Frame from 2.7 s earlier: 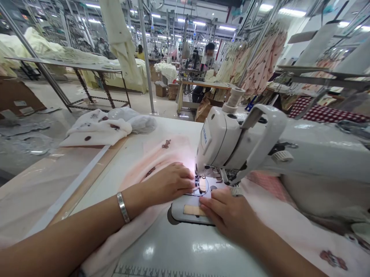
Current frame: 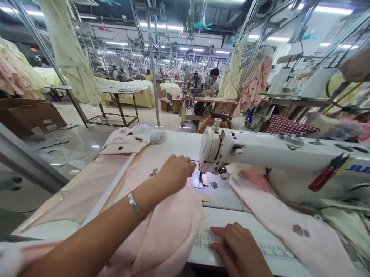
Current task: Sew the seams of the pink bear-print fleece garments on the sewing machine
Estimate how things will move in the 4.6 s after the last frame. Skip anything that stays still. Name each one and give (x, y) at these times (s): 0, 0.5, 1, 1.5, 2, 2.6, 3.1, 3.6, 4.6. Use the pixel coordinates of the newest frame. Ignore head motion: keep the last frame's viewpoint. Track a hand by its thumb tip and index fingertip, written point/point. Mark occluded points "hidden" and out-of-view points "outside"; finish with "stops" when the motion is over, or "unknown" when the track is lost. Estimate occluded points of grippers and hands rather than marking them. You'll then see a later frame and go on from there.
pink bear-print fleece garment: (162, 223) (163, 219) (158, 226) (155, 230) (153, 233) (163, 226) (162, 230) (161, 235) (161, 201)
left hand: (189, 171)/(191, 172) (191, 193)/(190, 195) (193, 196)/(193, 199) (193, 196)/(193, 199) (194, 196)/(193, 199) (197, 198)/(195, 201) (194, 193)/(191, 198) (191, 194)/(190, 201) (202, 196)/(204, 184)
right hand: (214, 240)/(210, 228) (207, 238)/(202, 240) (200, 243)/(190, 240) (193, 235)/(186, 238) (185, 243)/(185, 252) (201, 262)/(192, 260) (202, 259)/(191, 253) (205, 263)/(194, 257) (209, 217)/(199, 219)

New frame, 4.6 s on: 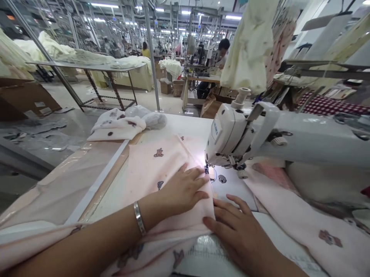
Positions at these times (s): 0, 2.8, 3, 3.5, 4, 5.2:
pink bear-print fleece garment: (159, 200) (137, 207) (132, 191) (133, 192) (133, 192) (141, 190)
right hand: (220, 223)/(206, 224) (139, 179)/(135, 166) (154, 165)/(144, 157) (215, 229)/(218, 229) (217, 188)/(219, 195) (223, 179)/(222, 185)

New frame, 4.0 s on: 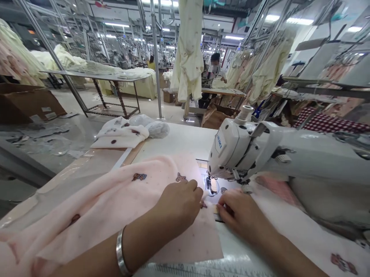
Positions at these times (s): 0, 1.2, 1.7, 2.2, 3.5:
pink bear-print fleece garment: (133, 204) (141, 202) (144, 188) hidden (165, 226)
left hand: (196, 198)/(195, 204) (204, 223)/(212, 213) (206, 204)/(211, 194) unknown
right hand: (220, 202)/(221, 210) (225, 192)/(224, 198) (229, 185)/(225, 190) (225, 186)/(224, 189) (220, 217)/(216, 193)

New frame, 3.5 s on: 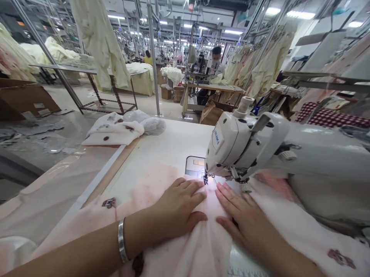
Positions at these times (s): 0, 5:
pink bear-print fleece garment: (159, 227) (123, 214)
left hand: (206, 216)/(209, 198) (180, 244)/(181, 200)

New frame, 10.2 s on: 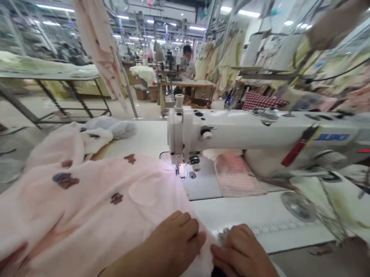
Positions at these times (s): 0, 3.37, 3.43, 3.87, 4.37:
pink bear-print fleece garment: (110, 212) hidden hidden (47, 223) (79, 229)
long pink fleece panel with bear print: (168, 208) hidden hidden (167, 233) (178, 185)

